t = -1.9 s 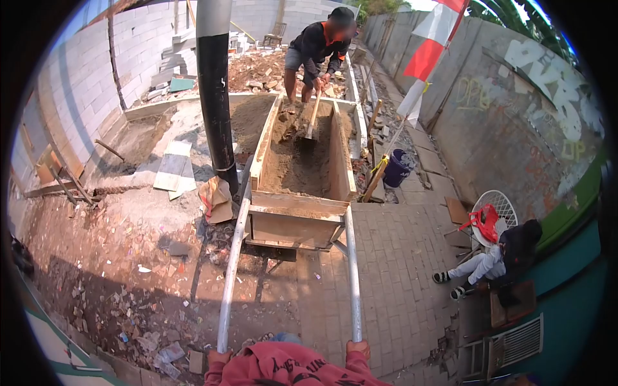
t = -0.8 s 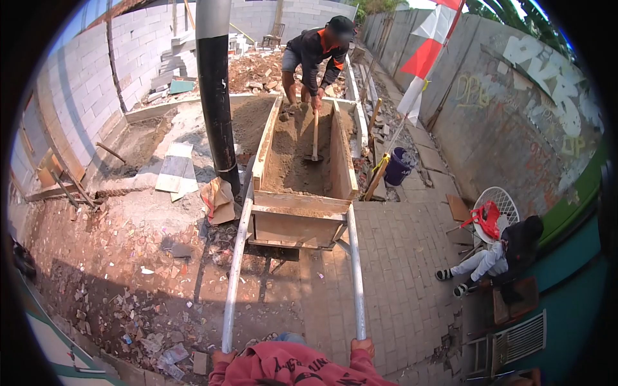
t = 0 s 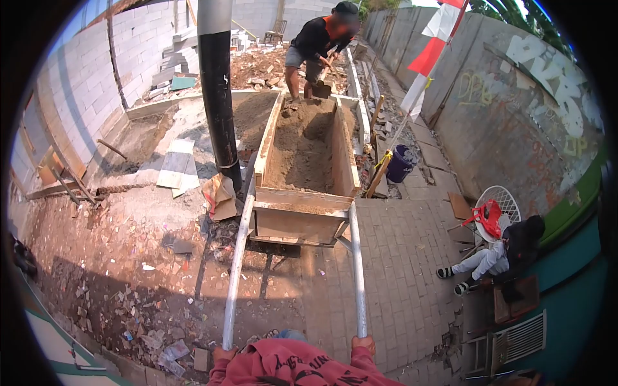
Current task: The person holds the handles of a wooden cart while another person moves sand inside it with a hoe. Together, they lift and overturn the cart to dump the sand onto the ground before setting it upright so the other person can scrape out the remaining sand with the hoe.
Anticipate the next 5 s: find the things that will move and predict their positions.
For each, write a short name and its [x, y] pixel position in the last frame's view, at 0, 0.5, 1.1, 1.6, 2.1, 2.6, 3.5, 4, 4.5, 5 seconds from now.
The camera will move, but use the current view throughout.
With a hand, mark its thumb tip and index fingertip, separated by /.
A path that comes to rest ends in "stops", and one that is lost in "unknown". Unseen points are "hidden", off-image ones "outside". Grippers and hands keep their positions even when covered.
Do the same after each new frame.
wooden cart with metal handles: [305, 187] [305, 188] [305, 189] [305, 189] [306, 188] [306, 189] [305, 189] [306, 191] [301, 196] [296, 196]

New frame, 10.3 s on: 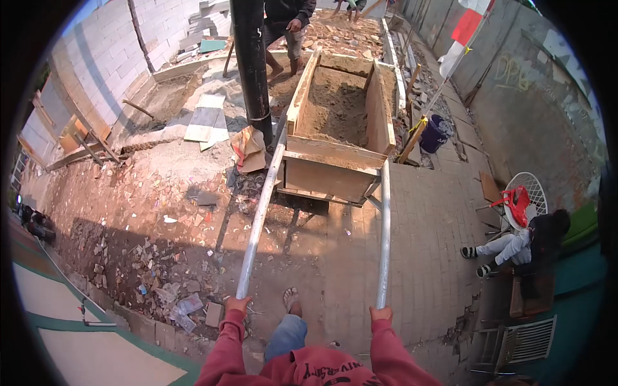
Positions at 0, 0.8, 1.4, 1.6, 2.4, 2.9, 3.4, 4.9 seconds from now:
wooden cart with metal handles: [337, 142] [335, 207] [343, 190] [342, 184] [350, 159] [352, 168] [357, 174] [367, 181]
left hand: [249, 298]/[244, 305] [255, 308]/[250, 312] [258, 342]/[254, 348] [258, 342]/[253, 348] [269, 311]/[261, 319] [269, 314]/[262, 323] [271, 326]/[263, 334] [266, 317]/[260, 321]
right hand: [373, 309]/[377, 311] [385, 312]/[386, 311] [373, 347]/[376, 348] [373, 346]/[377, 345] [389, 313]/[392, 315] [391, 317]/[392, 318] [397, 325]/[400, 324] [398, 327]/[399, 327]

